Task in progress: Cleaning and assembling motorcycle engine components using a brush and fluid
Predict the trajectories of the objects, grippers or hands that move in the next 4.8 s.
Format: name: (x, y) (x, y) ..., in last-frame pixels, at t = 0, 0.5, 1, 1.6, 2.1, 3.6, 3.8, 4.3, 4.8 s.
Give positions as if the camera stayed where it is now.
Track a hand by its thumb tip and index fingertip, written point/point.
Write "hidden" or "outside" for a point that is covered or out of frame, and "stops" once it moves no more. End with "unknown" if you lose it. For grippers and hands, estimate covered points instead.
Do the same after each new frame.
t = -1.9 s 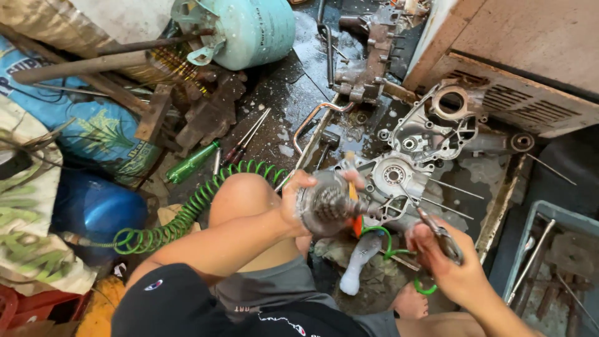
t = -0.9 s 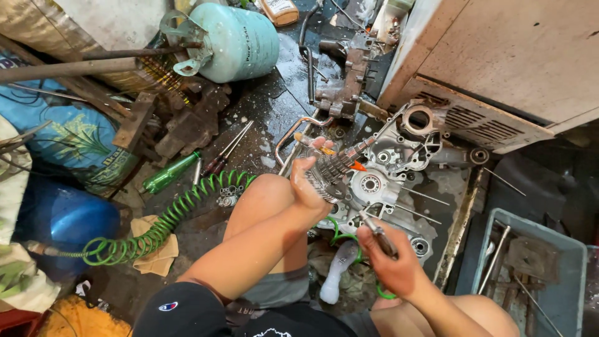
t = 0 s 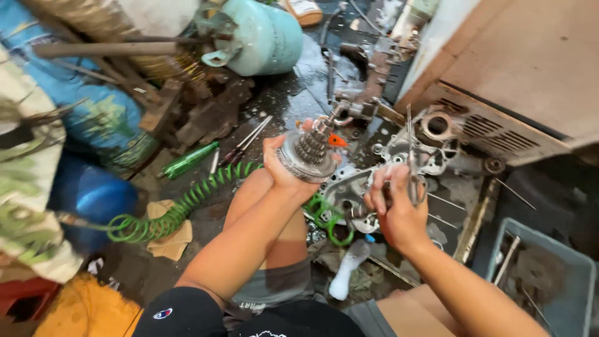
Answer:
metal gear shaft assembly: (312, 148) (210, 143) (211, 145) (355, 160) (568, 276) (515, 336) (508, 331) (500, 307) (500, 307)
metal air blow gun with green coiled hose: (414, 178) (278, 150) hidden hidden hidden hidden hidden hidden hidden
orange-handled brush: (331, 139) (220, 125) (222, 125) (385, 156) outside (447, 324) (451, 318) hidden hidden
left hand: (275, 136)/(303, 119) (160, 148)/(189, 110) (162, 138)/(187, 114) (329, 140)/(356, 128) (560, 242)/(589, 256) outside (427, 321)/(439, 326) (402, 197)/(401, 181) (330, 186)/(334, 183)
right hand: (407, 166)/(388, 179) (280, 132)/(283, 138) (265, 148)/(272, 152) (433, 139)/(419, 154) outside outside (528, 332)/outside (433, 233)/(431, 224) (352, 257)/(350, 259)

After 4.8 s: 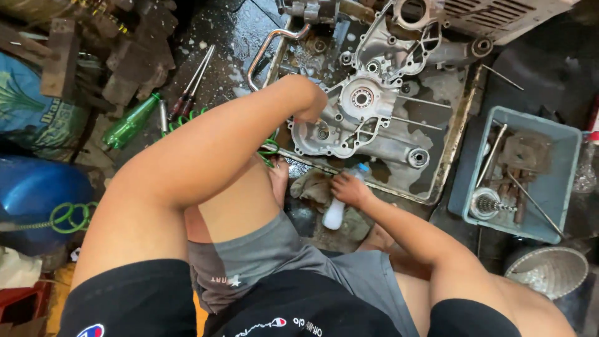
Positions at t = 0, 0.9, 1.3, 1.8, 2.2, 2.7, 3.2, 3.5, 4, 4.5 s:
orange-handled brush: hidden (284, 84) (301, 90) hidden hidden hidden hidden hidden hidden hidden
white plastic bottle with blue cap: (341, 201) (453, 117) (439, 108) (442, 100) (407, 65) (439, 65) (461, 30) (463, 24) (358, 201) (355, 178)
left hand: (295, 121)/(299, 116) (272, 81)/(265, 94) (293, 89)/(282, 97) (290, 101)/(285, 101) (284, 101)/(291, 105) (286, 103)/(285, 103) (300, 104)/(296, 101) (303, 107)/(295, 105) (295, 99)/(290, 98) (308, 100)/(307, 97)
right hand: (336, 188)/(335, 190) (440, 111)/(438, 98) (423, 105)/(414, 100) (421, 93)/(427, 93) (365, 64)/(383, 58) (395, 50)/(399, 45) (415, 32)/(436, 18) (421, 26)/(448, 15) (359, 194)/(360, 196) (341, 195)/(343, 194)

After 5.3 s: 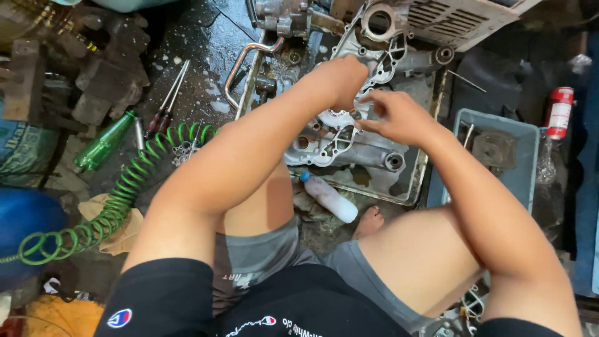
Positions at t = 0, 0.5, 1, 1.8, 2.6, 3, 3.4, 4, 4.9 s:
orange-handled brush: (358, 103) (348, 99) (339, 95) (343, 89) (344, 90) (342, 95) stops
left hand: (345, 108)/(348, 85) (330, 92)/(339, 75) (320, 72)/(316, 75) (319, 71)/(317, 79) (323, 71)/(316, 82) (323, 71)/(317, 80) (321, 71)/(315, 82) stops
right hand: (360, 128)/(364, 105) (335, 102)/(336, 107) (331, 109)/(338, 117) (340, 96)/(347, 101) (343, 96)/(348, 100) (341, 101)/(343, 103) (333, 99)/(335, 99) (337, 108)/(348, 111) (334, 106)/(338, 109)

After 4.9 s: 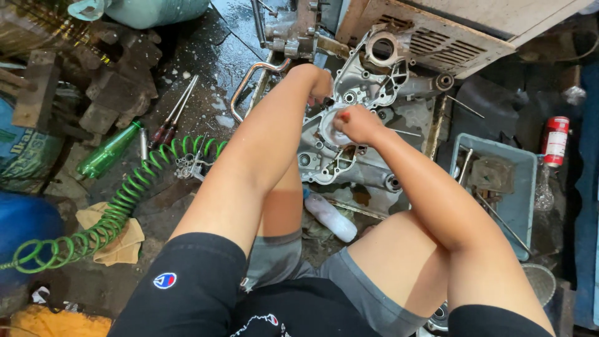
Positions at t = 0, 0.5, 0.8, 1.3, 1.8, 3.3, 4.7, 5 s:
orange-handled brush: (343, 116) (346, 115) (343, 116) (343, 115) (360, 117) (376, 122) (349, 117) (338, 120)
left hand: (322, 95)/(320, 103) (323, 95)/(317, 103) (325, 95)/(320, 103) (324, 94)/(318, 105) (323, 96)/(327, 99) (332, 97)/(327, 103) (316, 91)/(314, 102) (314, 89)/(308, 101)
right hand: (337, 125)/(341, 128) (344, 116)/(352, 122) (337, 127)/(345, 132) (337, 116)/(340, 120) (353, 123)/(357, 127) (371, 122)/(376, 131) (338, 121)/(339, 125) (338, 117)/(347, 120)

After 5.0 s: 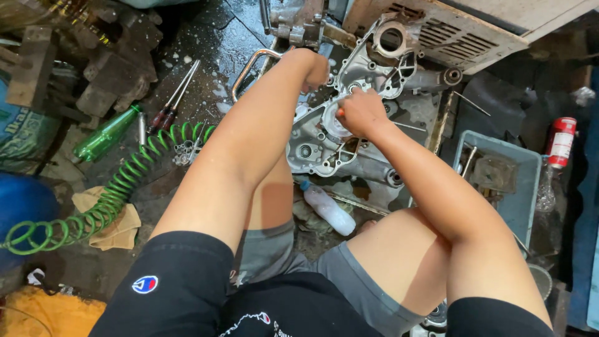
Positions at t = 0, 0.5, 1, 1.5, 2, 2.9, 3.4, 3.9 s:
right hand: (340, 111)/(349, 114) (339, 119)/(350, 125) (347, 117)/(352, 121) (337, 118)/(345, 128) (346, 117)/(349, 119) (338, 120)/(344, 128) (345, 115)/(348, 116) (341, 122)/(347, 129)

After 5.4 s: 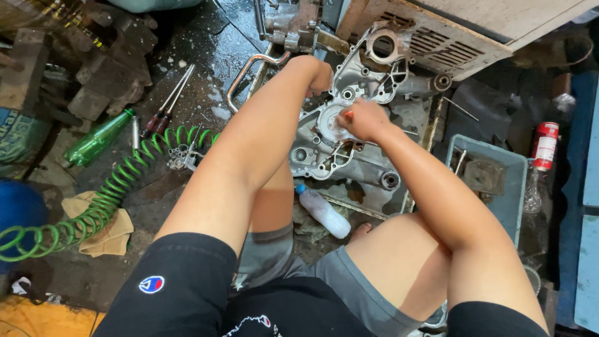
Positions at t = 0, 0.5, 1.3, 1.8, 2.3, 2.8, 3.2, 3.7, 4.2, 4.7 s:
orange-handled brush: (347, 115) (390, 100) (363, 120) (364, 128) (368, 125) (362, 119) (361, 120) (360, 109) (364, 115) (360, 119)
silver crankcase half with long studs: (328, 147) (327, 133) (323, 138) (322, 137) (329, 139) (335, 148) stops
left hand: (318, 87)/(314, 98) (302, 86)/(296, 90) (305, 111)/(306, 103) (307, 109)/(311, 103) (298, 109)/(297, 100) (312, 107)/(313, 96) (333, 109)/(339, 94) (336, 110)/(340, 98) stops
right hand: (338, 117)/(347, 126) (382, 100)/(378, 101) (353, 115)/(353, 116) (354, 122)/(356, 124) (359, 124)/(362, 131) (357, 116)/(362, 120) (353, 123)/(357, 124) (354, 109)/(356, 109) (355, 120)/(356, 128) (352, 117)/(358, 121)

